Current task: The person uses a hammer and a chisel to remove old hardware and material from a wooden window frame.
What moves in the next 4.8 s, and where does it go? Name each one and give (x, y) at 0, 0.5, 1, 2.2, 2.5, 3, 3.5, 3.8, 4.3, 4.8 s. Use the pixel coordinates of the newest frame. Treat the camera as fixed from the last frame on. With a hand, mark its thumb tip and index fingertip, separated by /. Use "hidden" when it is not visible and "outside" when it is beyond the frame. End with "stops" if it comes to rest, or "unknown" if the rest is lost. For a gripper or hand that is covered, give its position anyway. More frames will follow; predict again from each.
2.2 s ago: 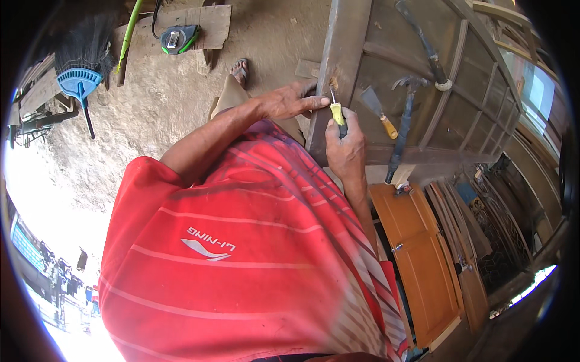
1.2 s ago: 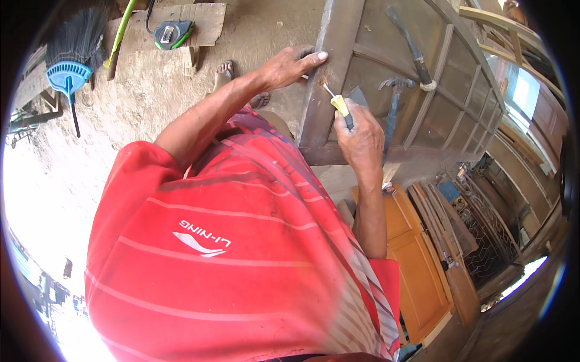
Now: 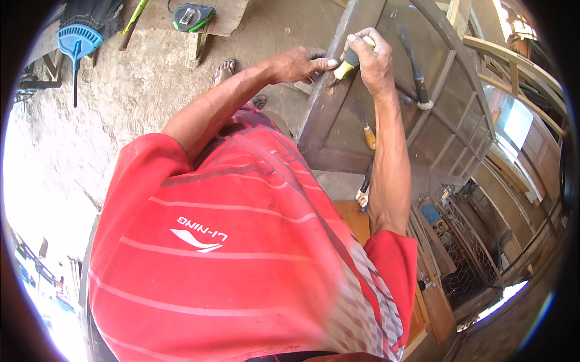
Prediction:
small chisel with black-wrapped yellow handle: (345, 66) (358, 96) (344, 115) (333, 115) (335, 114) (332, 116) (353, 93) (339, 52) (342, 54) (348, 56)
claw hammer with dark blue handle: (368, 174) (368, 174) (368, 174) (368, 174) (368, 174) (368, 174) (368, 174) (368, 174) (386, 136) (439, 118)
left hand: (338, 63)/(331, 64) (338, 63)/(331, 65) (333, 63)/(323, 71) (341, 49)/(329, 52) (342, 47)/(332, 53) (343, 47)/(333, 51) (335, 54)/(330, 32) (349, 72)/(341, 45) (352, 72)/(342, 40) (356, 74)/(342, 50)
right hand: (352, 39)/(351, 44) (384, 84)/(376, 92) (349, 124)/(358, 119) (334, 122)/(338, 110) (341, 118)/(333, 108) (338, 121)/(331, 111) (364, 81)/(378, 74) (352, 37)/(367, 27) (379, 135)/(386, 136) (425, 111)/(430, 102)

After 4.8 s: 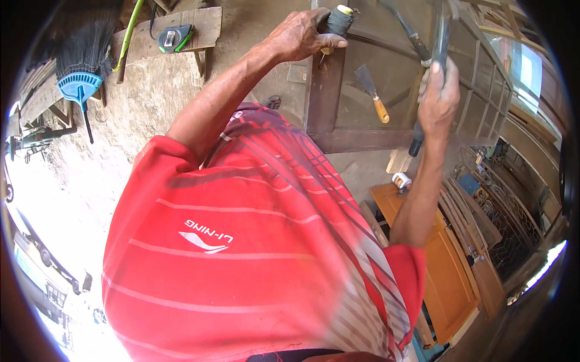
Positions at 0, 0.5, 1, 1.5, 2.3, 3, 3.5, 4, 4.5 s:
small chisel with black-wrapped yellow handle: (334, 32) (335, 30) (331, 30) (316, 115) (348, 68) (321, 94) (295, 42) (305, 41) (331, 44)
claw hammer with dark blue handle: (439, 63) (404, 15) (388, 36) (398, 132) (413, 155) (392, 138) (376, 147) (369, 140) (398, 117)
left hand: (347, 46)/(328, 28) (347, 46)/(325, 31) (344, 43)/(329, 23) (309, 115)/(331, 107) (341, 80)/(347, 62) (312, 93)/(334, 83) (315, 59)/(306, 43) (329, 60)/(309, 44) (343, 62)/(334, 42)
right hand: (427, 66)/(430, 56) (404, 32)/(408, 9) (393, 53)/(397, 28) (379, 132)/(380, 132) (394, 141)/(399, 142) (369, 134)/(374, 140) (355, 144)/(358, 148) (353, 137)/(359, 140) (377, 108)/(391, 112)

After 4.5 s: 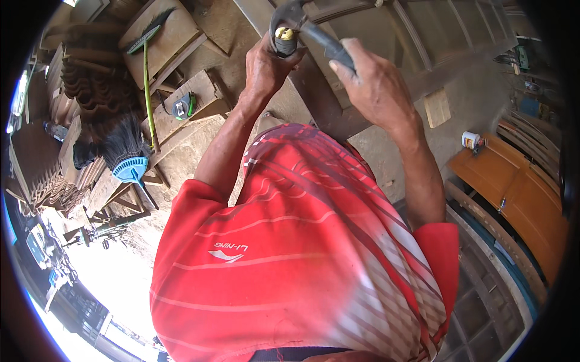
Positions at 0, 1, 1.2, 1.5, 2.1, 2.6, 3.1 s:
small chisel with black-wrapped yellow handle: (285, 44) (251, 70) (267, 75) (315, 123) (271, 39) (291, 34) (304, 33)
claw hammer with dark blue handle: (335, 51) (361, 76) (376, 63) (382, 59) (386, 66) (383, 61) (381, 25)
left hand: (305, 50)/(287, 41) (276, 68)/(266, 67) (294, 74)/(280, 64) (316, 130)/(326, 112) (299, 49)/(276, 38) (310, 43)/(286, 31) (320, 44)/(297, 35)
right hand: (337, 61)/(353, 57) (358, 88)/(368, 86) (375, 74)/(385, 61) (373, 59)/(380, 54) (336, 80)/(343, 69) (381, 66)/(390, 59) (376, 29)/(381, 25)

